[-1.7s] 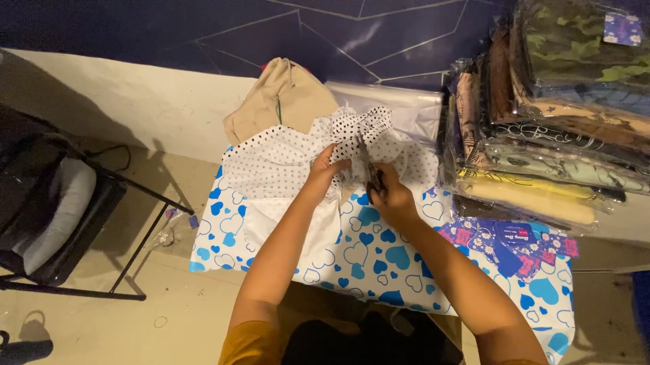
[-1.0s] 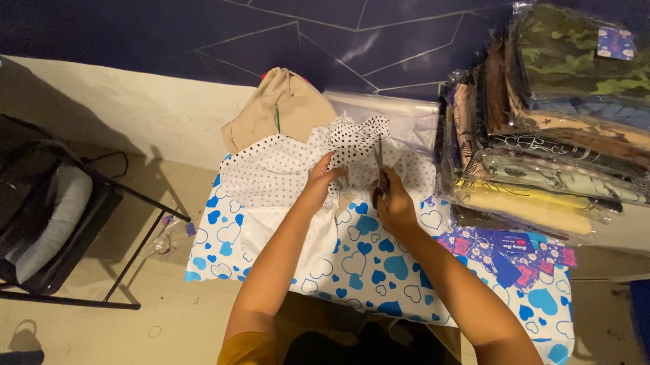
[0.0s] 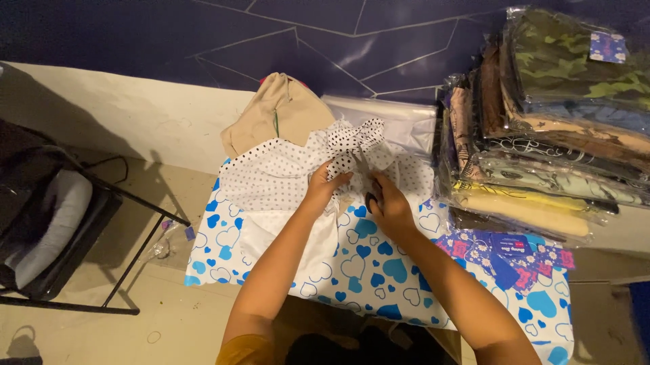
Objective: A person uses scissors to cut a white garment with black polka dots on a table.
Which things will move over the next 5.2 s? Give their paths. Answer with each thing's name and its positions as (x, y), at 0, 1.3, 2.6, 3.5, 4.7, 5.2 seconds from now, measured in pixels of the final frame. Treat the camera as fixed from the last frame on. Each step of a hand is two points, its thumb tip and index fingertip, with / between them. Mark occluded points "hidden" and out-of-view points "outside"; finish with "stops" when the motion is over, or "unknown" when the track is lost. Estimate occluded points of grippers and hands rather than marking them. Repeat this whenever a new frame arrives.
black-handled scissors: (369, 179) (364, 187) (379, 183) (385, 175) (401, 172) (391, 166)
left hand: (351, 174)/(348, 158) (352, 174)/(347, 158) (352, 177)/(350, 161) (342, 164)/(349, 163) (367, 189)/(369, 180) (363, 182)/(366, 174)
right hand: (370, 196)/(376, 173) (363, 198)/(371, 172) (374, 192)/(383, 169) (381, 195)/(391, 171) (396, 189)/(400, 170) (388, 182)/(383, 166)

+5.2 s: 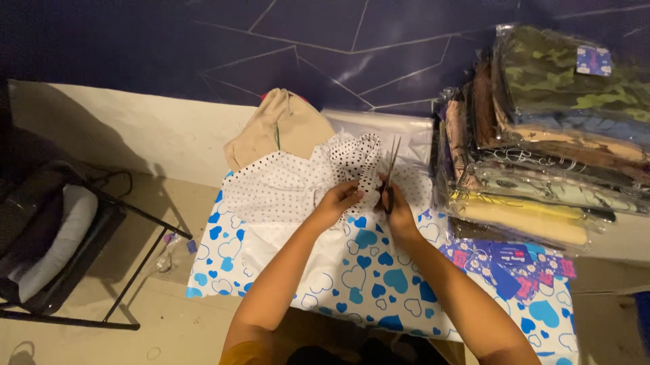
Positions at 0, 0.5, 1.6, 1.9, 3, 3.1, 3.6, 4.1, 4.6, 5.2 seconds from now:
black-handled scissors: (389, 176) (408, 177) (395, 180) (363, 197) (365, 188) stops
left hand: (362, 192)/(365, 184) (391, 218)/(378, 193) (342, 164)/(330, 144) (334, 160)/(323, 144) (349, 165)/(341, 156) (351, 165)/(341, 156) (347, 165)/(339, 158) (353, 166)/(346, 162) stops
right hand: (387, 192)/(382, 177) (394, 196)/(401, 172) (383, 194)/(392, 172) (368, 213)/(368, 190) (370, 211)/(373, 188) (367, 211)/(371, 188) (364, 209)/(369, 186) (364, 209)/(372, 187) (370, 208)/(376, 188) (365, 210)/(367, 191)

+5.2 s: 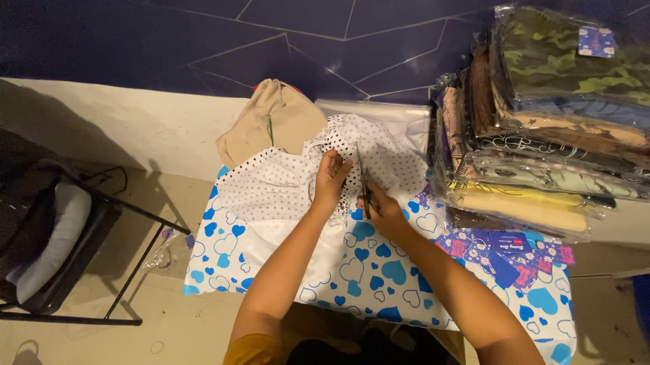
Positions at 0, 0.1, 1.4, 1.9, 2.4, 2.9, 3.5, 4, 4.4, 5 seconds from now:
right hand: (362, 203)/(363, 184) (363, 203)/(364, 184) (376, 198)/(375, 174) (370, 195)/(372, 178) (369, 197)/(371, 179) (372, 198)/(371, 178) (370, 197)/(375, 178) (361, 202)/(369, 182) (368, 198)/(372, 181) (356, 202)/(361, 186)

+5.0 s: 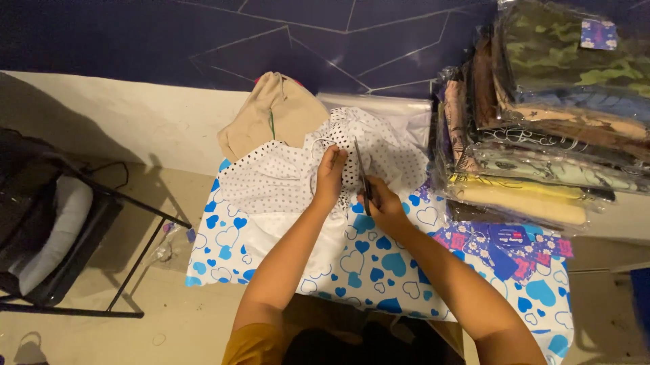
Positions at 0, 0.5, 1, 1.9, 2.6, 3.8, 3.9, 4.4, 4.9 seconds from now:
left hand: (342, 150)/(343, 155) (342, 151)/(348, 159) (343, 150)/(347, 161) (351, 153)/(348, 168) (355, 157)/(352, 170) stops
right hand: (357, 195)/(362, 179) (365, 195)/(369, 175) (368, 195)/(371, 175) (370, 195)/(375, 172) stops

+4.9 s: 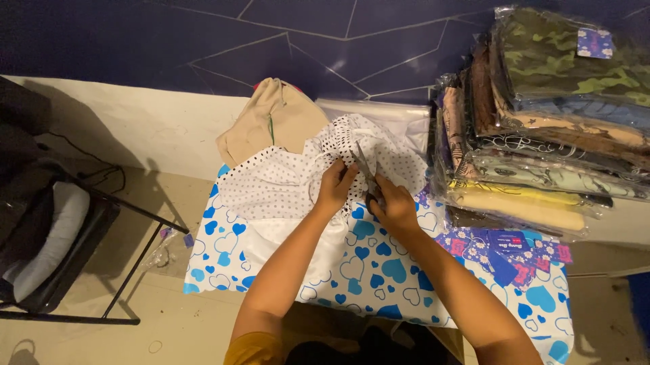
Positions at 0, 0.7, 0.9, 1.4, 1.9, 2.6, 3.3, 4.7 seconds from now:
black-handled scissors: (368, 176) (373, 178) (396, 170) (403, 202) (411, 169) (382, 171) (380, 172) (378, 183)
left hand: (354, 161)/(352, 179) (357, 163)/(355, 180) (352, 162)/(352, 178) (326, 150)/(331, 143) (364, 192)/(345, 178) (339, 162)/(340, 153) (337, 163)/(341, 154) (346, 175)/(346, 156)
right hand: (373, 199)/(377, 175) (380, 194)/(380, 174) (388, 188)/(397, 167) (385, 195)/(410, 178) (400, 188)/(416, 160) (377, 193)/(387, 166) (379, 194)/(386, 168) (375, 197)/(378, 175)

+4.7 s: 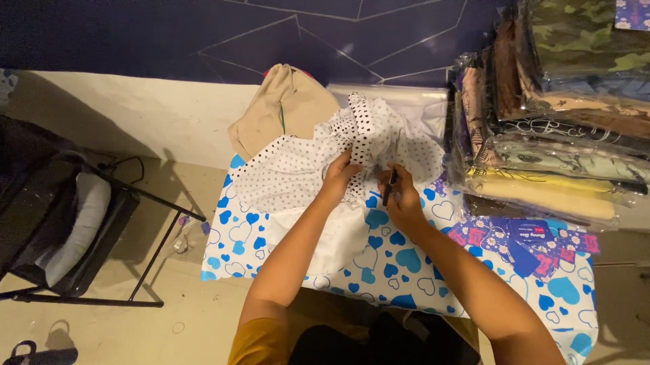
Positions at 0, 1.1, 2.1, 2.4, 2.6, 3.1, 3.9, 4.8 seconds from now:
black-handled scissors: (392, 172) (406, 190) (453, 149) (398, 179) (383, 166) (375, 159) (378, 162) (378, 168)
white polka-dot garment: (330, 175) (367, 176) (391, 188) (383, 182) (383, 183) (387, 174) stops
left hand: (359, 164)/(359, 145) (382, 150)/(351, 103) (349, 145)/(352, 163) (348, 143)/(346, 159) (351, 147)/(349, 157) (354, 144)/(349, 145) (351, 154)/(344, 141) (356, 158)/(352, 147)
right hand: (389, 186)/(392, 164) (381, 185)/(402, 166) (429, 173)/(448, 123) (407, 215)/(400, 170) (392, 198)/(391, 159) (383, 186)/(378, 159) (385, 187)/(388, 161) (381, 189)/(385, 162)

